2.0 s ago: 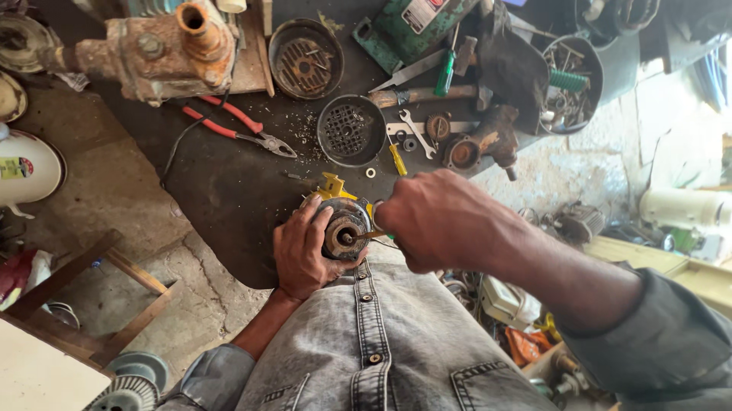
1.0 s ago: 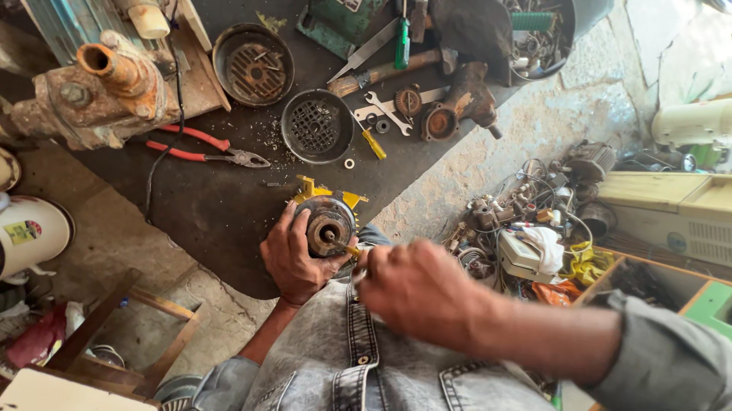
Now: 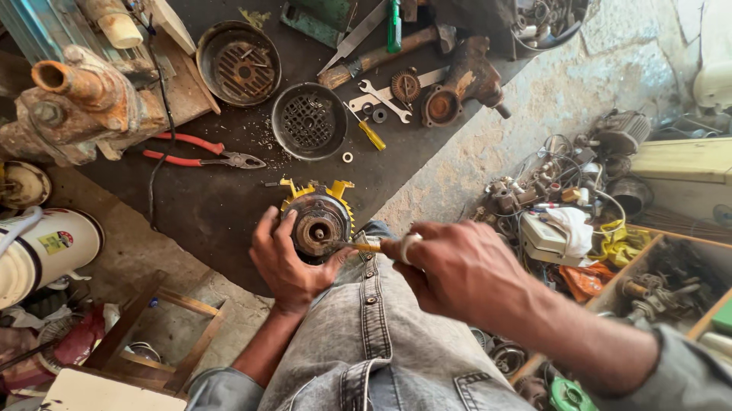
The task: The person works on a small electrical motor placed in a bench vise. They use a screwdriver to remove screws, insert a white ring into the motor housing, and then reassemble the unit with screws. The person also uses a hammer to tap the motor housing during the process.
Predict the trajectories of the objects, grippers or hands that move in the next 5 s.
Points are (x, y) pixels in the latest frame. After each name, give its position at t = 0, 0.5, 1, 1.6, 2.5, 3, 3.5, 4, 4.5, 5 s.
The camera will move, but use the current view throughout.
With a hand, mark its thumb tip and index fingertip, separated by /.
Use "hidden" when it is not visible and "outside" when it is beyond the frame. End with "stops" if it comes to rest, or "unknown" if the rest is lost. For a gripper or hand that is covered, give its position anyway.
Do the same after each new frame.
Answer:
large green-handled screwdriver with yellowish shaft: (377, 245) (356, 219) (355, 235) (383, 235) (381, 235) (389, 244) (388, 247) (370, 210) (357, 188) (368, 115)
left hand: (352, 250)/(290, 214) (361, 241)/(300, 202) (362, 238)/(308, 202) (359, 235)/(305, 205) (359, 227)/(307, 196) (362, 232)/(310, 196) (359, 239)/(310, 202) (362, 232)/(315, 197) (362, 236)/(313, 199) (350, 243)/(309, 198)
right hand: (401, 263)/(387, 250) (384, 199)/(389, 206) (376, 252)/(382, 251) (398, 245)/(387, 232) (418, 265)/(387, 232) (423, 285)/(392, 242) (418, 290)/(388, 244) (411, 209)/(393, 213) (378, 175)/(373, 177) (395, 119)/(378, 105)

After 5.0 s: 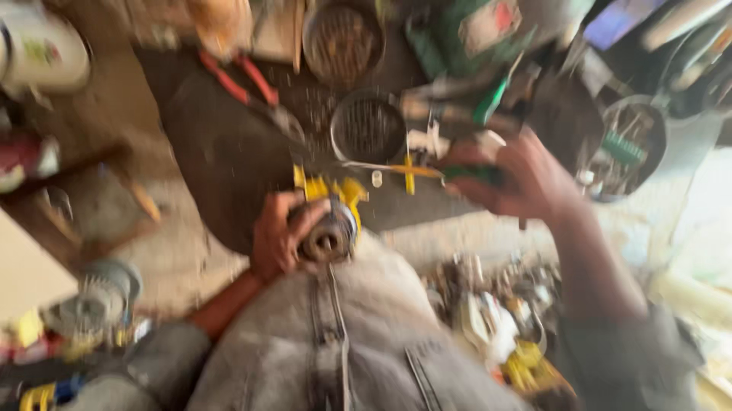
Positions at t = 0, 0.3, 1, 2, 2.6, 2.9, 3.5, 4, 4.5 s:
large green-handled screwdriver with yellowish shaft: (429, 172) (446, 175) (387, 251) (375, 207) (350, 180) (344, 170) (325, 172) (426, 166) (419, 201)
yellow electric motor with rusty end housing: (327, 226) (329, 217) (333, 211) (332, 221) (335, 226) (326, 219) (319, 220) stops
left hand: (334, 259)/(327, 199) (344, 254)/(321, 198) (350, 247)/(327, 193) (341, 260)/(337, 199) (333, 266)/(339, 213) (330, 265)/(327, 201) (323, 255)/(309, 217) (286, 194)/(283, 179) (303, 163)/(304, 149)
right hand: (450, 193)/(443, 170) (443, 184)/(452, 159) (408, 263)/(396, 242) (401, 198)/(382, 209) (370, 189)/(357, 176) (324, 147)/(341, 135) (293, 155)/(311, 151) (433, 144)/(437, 176) (447, 187)/(441, 214)

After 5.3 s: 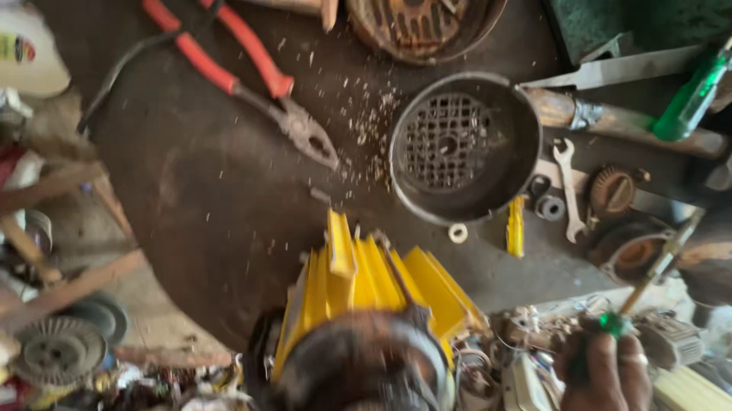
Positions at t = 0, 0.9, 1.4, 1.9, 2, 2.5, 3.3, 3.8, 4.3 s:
large green-handled screwdriver with yellowish shaft: (635, 297) (669, 318) (596, 239) (608, 152) (597, 151) (618, 163) stops
small white ring: (457, 233) (457, 233) (457, 233) (457, 233) (457, 233) (457, 233) hidden hidden (548, 314)
small black rubber ring: (539, 185) (539, 185) hidden hidden hidden (467, 257) hidden hidden hidden
right hand: (606, 334)/(594, 329) (626, 352)/(611, 349) (574, 283)/(585, 269) (539, 192)/(573, 156) (516, 193)/(535, 161) (450, 232)/(455, 218) (439, 193)/(465, 180) (415, 194)/(434, 178) (585, 340)/(592, 325)

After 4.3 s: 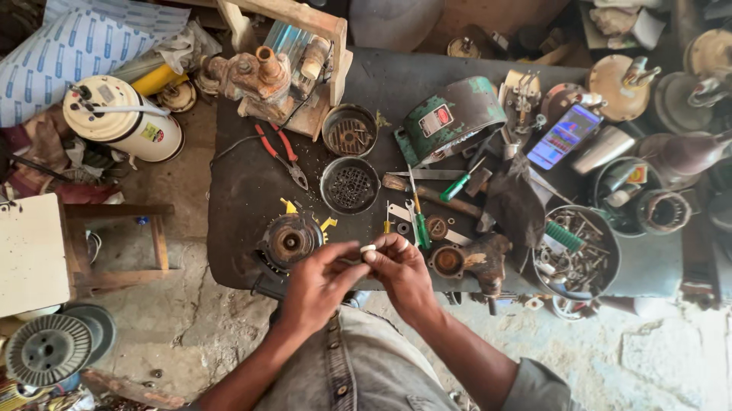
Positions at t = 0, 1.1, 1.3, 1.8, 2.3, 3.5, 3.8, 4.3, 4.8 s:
large green-handled screwdriver with yellowish shaft: (417, 210) (417, 210) (417, 210) (417, 210) (417, 210) (417, 210) (417, 210) (421, 213) (425, 255)
small white ring: (368, 249) (333, 254) (308, 249) (288, 288) (277, 283) (293, 252) (294, 246) stops
left hand: (359, 267)/(356, 248) (322, 262)/(327, 242) (295, 258)/(304, 238) (277, 288)/(288, 276) (270, 287)/(275, 278) (272, 263)/(277, 237) (274, 270)/(279, 239) (279, 276)/(285, 240) (283, 277)/(287, 242)
right hand: (373, 250)/(376, 245) (334, 260)/(332, 257) (304, 263)/(305, 254) (287, 297)/(295, 286) (281, 289)/(287, 281) (300, 257)/(301, 245) (314, 266)/(317, 259) (420, 241)/(434, 224) (429, 279)/(452, 266)

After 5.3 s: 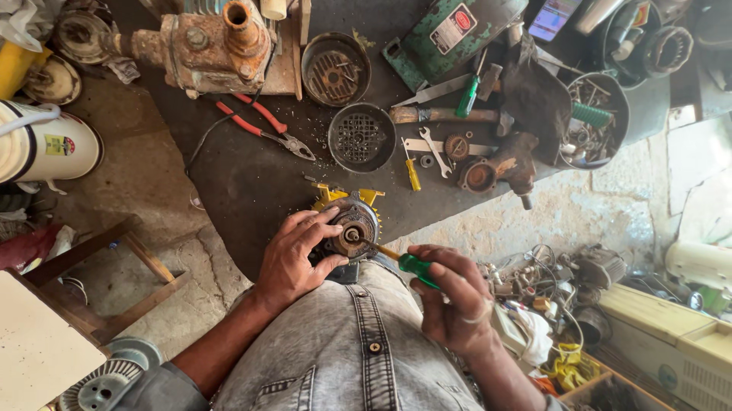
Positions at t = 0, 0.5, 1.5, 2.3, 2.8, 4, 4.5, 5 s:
large green-handled screwdriver with yellowish shaft: (403, 260) (399, 251) (394, 243) (394, 233) (407, 235) (403, 247) (428, 239) (404, 260)
right hand: (415, 277)/(434, 265) (400, 267)/(428, 256) (382, 250)/(406, 238) (380, 245)/(408, 225) (395, 240)/(419, 221) (392, 254)/(434, 244) (406, 244)/(458, 229) (381, 265)/(403, 264)

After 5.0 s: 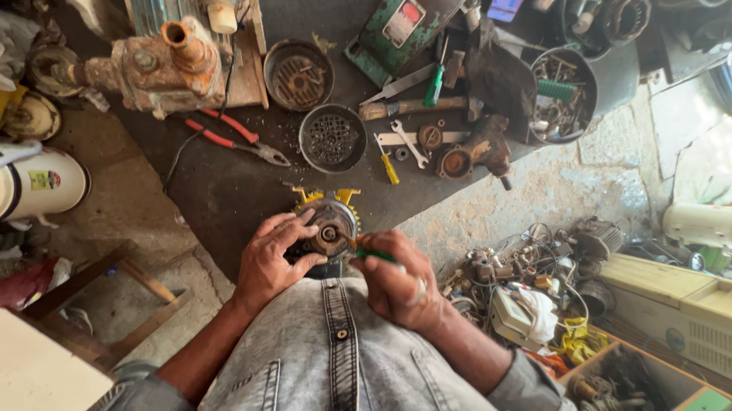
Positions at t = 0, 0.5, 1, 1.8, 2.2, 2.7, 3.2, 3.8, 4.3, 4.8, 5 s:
large green-handled screwdriver with yellowish shaft: (366, 252) (373, 250) (375, 256) (372, 263) (370, 261) (377, 249) (359, 243) (350, 247) (371, 250) (371, 242) (360, 252)
left hand: (322, 259)/(313, 229) (322, 260)/(313, 230) (324, 260)/(314, 230) (324, 260)/(315, 231) (324, 262)/(316, 232) (325, 261)/(311, 224) (327, 261)/(315, 228) (326, 258)/(312, 227) (330, 259)/(314, 226) (348, 246)/(344, 229) (347, 248)/(344, 232)
right hand: (353, 260)/(369, 257) (368, 260)/(398, 249) (373, 271)/(408, 255) (365, 274)/(392, 269) (359, 273)/(380, 278) (383, 260)/(417, 245) (361, 256)/(385, 247) (349, 254)/(353, 252) (380, 258)/(402, 249) (369, 250)/(383, 245) (359, 256)/(366, 263)

